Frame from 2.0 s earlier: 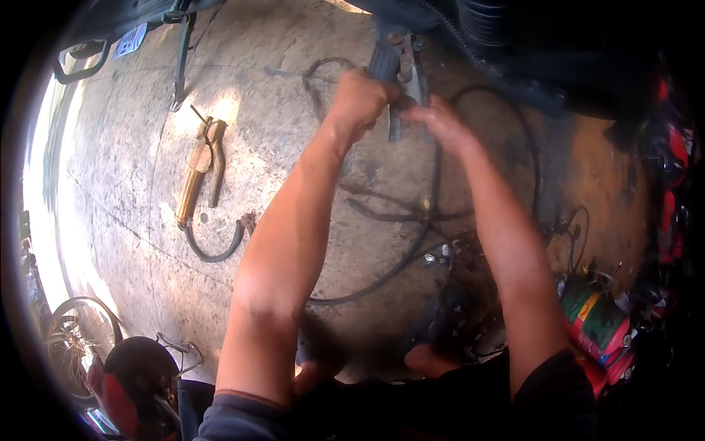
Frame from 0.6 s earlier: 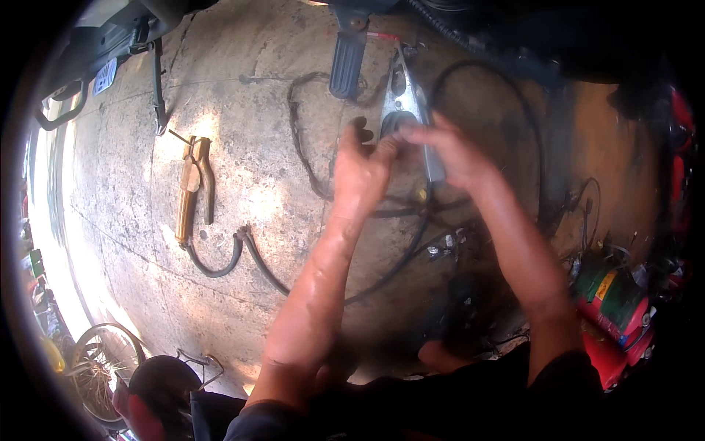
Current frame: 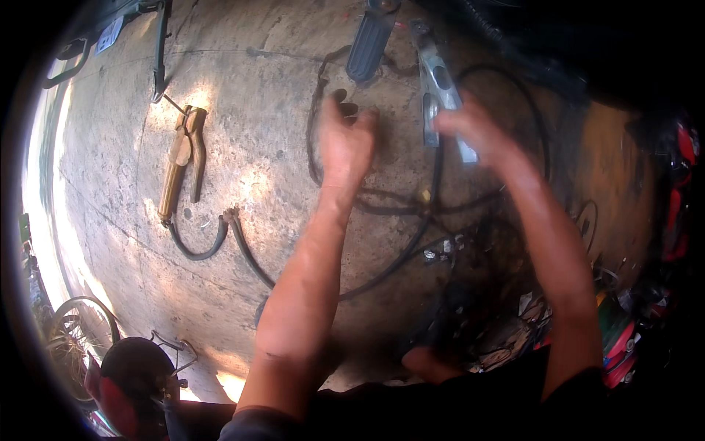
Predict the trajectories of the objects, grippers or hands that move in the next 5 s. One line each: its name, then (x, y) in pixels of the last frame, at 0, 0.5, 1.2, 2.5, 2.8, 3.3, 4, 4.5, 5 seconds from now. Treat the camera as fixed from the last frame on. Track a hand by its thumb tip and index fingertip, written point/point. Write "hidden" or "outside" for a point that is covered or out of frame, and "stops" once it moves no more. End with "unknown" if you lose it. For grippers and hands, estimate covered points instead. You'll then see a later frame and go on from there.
silver welding ground clamp: (443, 93) (437, 79) (425, 72) (456, 70) (453, 63) (457, 59) (457, 53) (458, 53) (454, 57)
black ribbed motorcycle footpeg: (369, 47) (364, 45) (361, 42) (359, 43) (363, 42) (388, 43) stops
left hand: (382, 109)/(356, 91) (389, 63)/(362, 52) (369, 58)/(358, 56) (353, 56)/(353, 64) (362, 58)/(362, 67) (401, 70)/(399, 78) stops
right hand: (437, 115)/(430, 108) (430, 101)/(424, 96) (417, 95)/(414, 90) (457, 100)/(447, 74) (454, 95)/(446, 65) (458, 86)/(449, 51) (467, 80)/(459, 59) (466, 82)/(461, 57) (455, 87)/(469, 59)

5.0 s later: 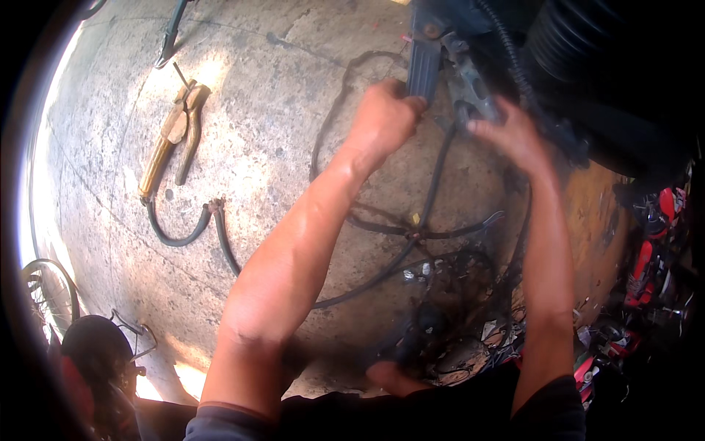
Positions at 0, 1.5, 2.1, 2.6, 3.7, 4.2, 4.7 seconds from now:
silver welding ground clamp: (474, 94) (475, 106) (459, 103) (465, 116) (477, 99) (480, 96) (482, 95)
left hand: (424, 96)/(417, 100) (416, 90)/(413, 91) (424, 87)/(418, 87) (421, 85)/(421, 85) (407, 82)/(403, 82) stops
right hand: (470, 123)/(485, 98) (497, 128)/(484, 110) (473, 143)/(435, 125) (477, 146)/(449, 129) (481, 127)/(468, 116) (480, 122)/(471, 108) (484, 121)/(472, 98)

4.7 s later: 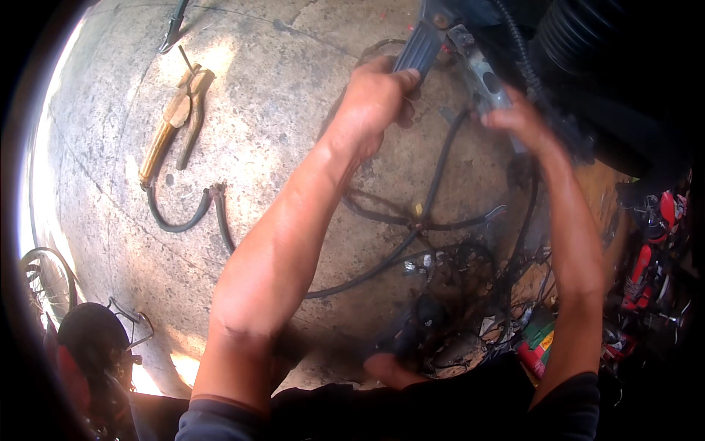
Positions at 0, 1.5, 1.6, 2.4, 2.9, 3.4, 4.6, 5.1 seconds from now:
silver welding ground clamp: (488, 87) (479, 98) (477, 97) (424, 184) (385, 171) (375, 175) (354, 160) (332, 125)
left hand: (415, 69)/(407, 69) (418, 74)/(409, 72) (420, 75)/(412, 73) (433, 256)/(401, 184) (395, 227)/(349, 183) (395, 227)/(361, 193) (372, 209)/(365, 171) (336, 192)/(323, 144)
right hand: (489, 112)/(477, 90) (482, 119)/(475, 110) (479, 122)/(468, 111) (435, 164)/(412, 179) (361, 180)/(373, 168) (356, 189)/(368, 175) unknown

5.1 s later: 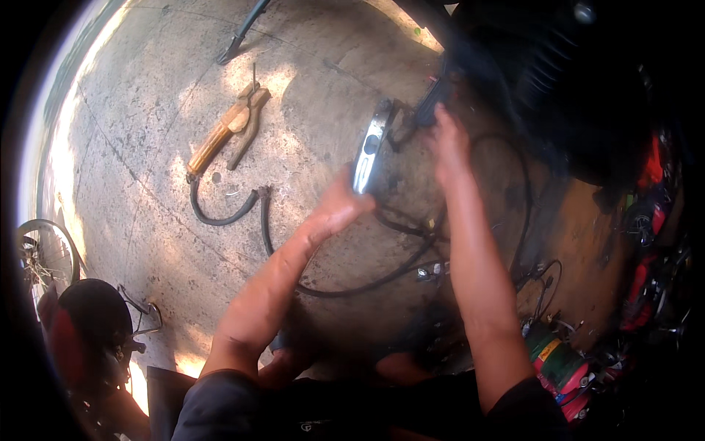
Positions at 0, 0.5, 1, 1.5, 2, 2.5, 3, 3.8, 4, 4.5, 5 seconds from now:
silver welding ground clamp: (371, 149) (388, 118) (407, 97) (399, 87) (405, 86) (390, 74) (405, 91) stops
yellow welding electrode holder: (230, 126) (230, 126) (230, 126) (230, 126) (230, 126) (230, 126) (230, 126) (260, 122) (297, 143) (385, 131) (394, 126)
black ribbed motorcycle footpeg: (431, 104) (446, 105) (450, 107) (445, 107) (448, 108) (437, 103) (439, 105) (429, 102) (429, 99) (430, 93) (432, 86)
left hand: (371, 201)/(359, 164) (375, 156)/(362, 133) (377, 129)/(377, 103) (370, 122)/(377, 97) (380, 109)/(379, 90) (356, 100)/(371, 73) (216, 139)/(199, 118) (271, 168)/(268, 160) (335, 191)/(329, 170) (377, 163)/(368, 145) (375, 149)/(369, 138)
right hand: (440, 105)/(437, 104) (449, 102)/(437, 102) (454, 105)/(444, 105) (449, 103)/(439, 104) (448, 102)/(439, 102) (444, 104)/(434, 105) (440, 105)/(429, 107) (449, 110)/(433, 108) (446, 111)/(430, 108) (446, 115)/(434, 108) (451, 117)/(439, 106)

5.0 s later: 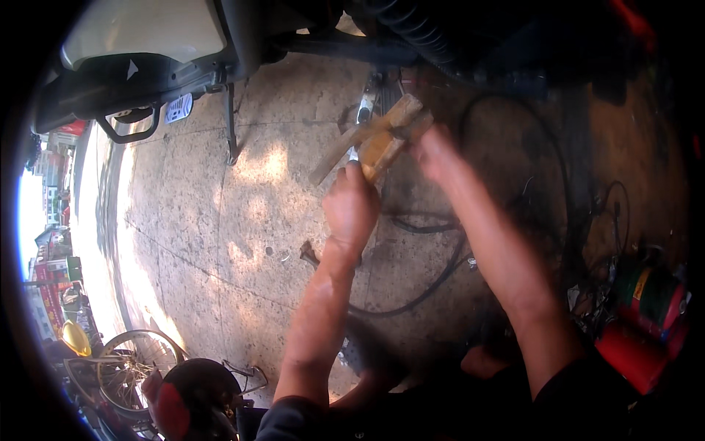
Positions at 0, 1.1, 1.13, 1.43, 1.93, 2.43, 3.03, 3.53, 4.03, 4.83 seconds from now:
yellow welding electrode holder: (378, 149) (375, 156) (376, 156) (378, 153) (379, 155) (378, 154) (383, 156) (378, 155) (376, 154) (365, 159)
left hand: (370, 177)/(358, 172) (371, 186)/(361, 178) (371, 186)/(362, 177) (369, 188)/(360, 173) (374, 182)/(361, 175) (374, 188)/(362, 171) (392, 184)/(379, 172) (379, 187)/(366, 176) (388, 185)/(372, 173) (381, 193)/(366, 181)
right hand: (417, 112)/(401, 110) (418, 116)/(403, 113) (419, 116)/(403, 113) (417, 117)/(403, 113) (419, 117)/(404, 112) (417, 115)/(403, 110) (427, 119)/(415, 113) (415, 124)/(403, 115) stops

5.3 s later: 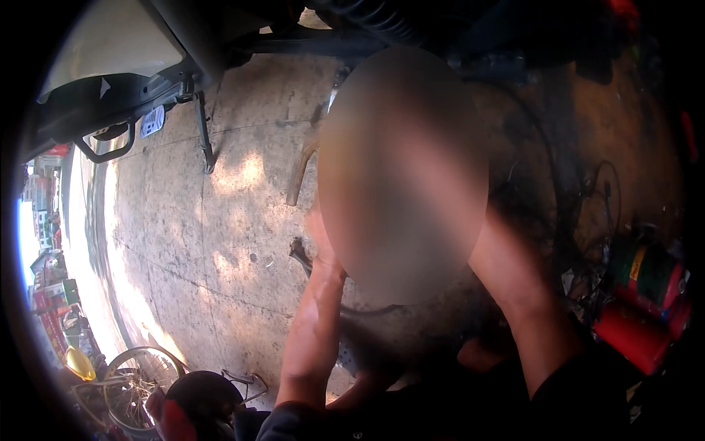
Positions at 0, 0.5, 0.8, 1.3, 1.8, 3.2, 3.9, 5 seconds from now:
silver welding ground clamp: (332, 100) (332, 100) (332, 100) (332, 100) hidden (354, 113) (373, 178) (370, 221)
yellow welding electrode holder: (334, 158) (348, 149) (351, 152) (364, 155) (334, 168) (292, 207) stops
black ribbed motorcycle footpeg: hidden hidden hidden (364, 94) hidden (376, 103) (370, 104) (368, 81)
left hand: (367, 184)/(339, 171) (358, 185)/(329, 164) (360, 183)/(335, 164) (367, 190)/(332, 156) (344, 192)/(318, 178) (353, 142)/(340, 129) (394, 207)/(375, 201) (397, 250)/(353, 226)
right hand: (382, 117)/(366, 107) (378, 112)/(364, 105) (389, 111)/(378, 104) (392, 112)/(385, 111) (383, 114)/(372, 106) (384, 108)/(379, 109) (384, 106)/(374, 108) (353, 109)/(366, 106)

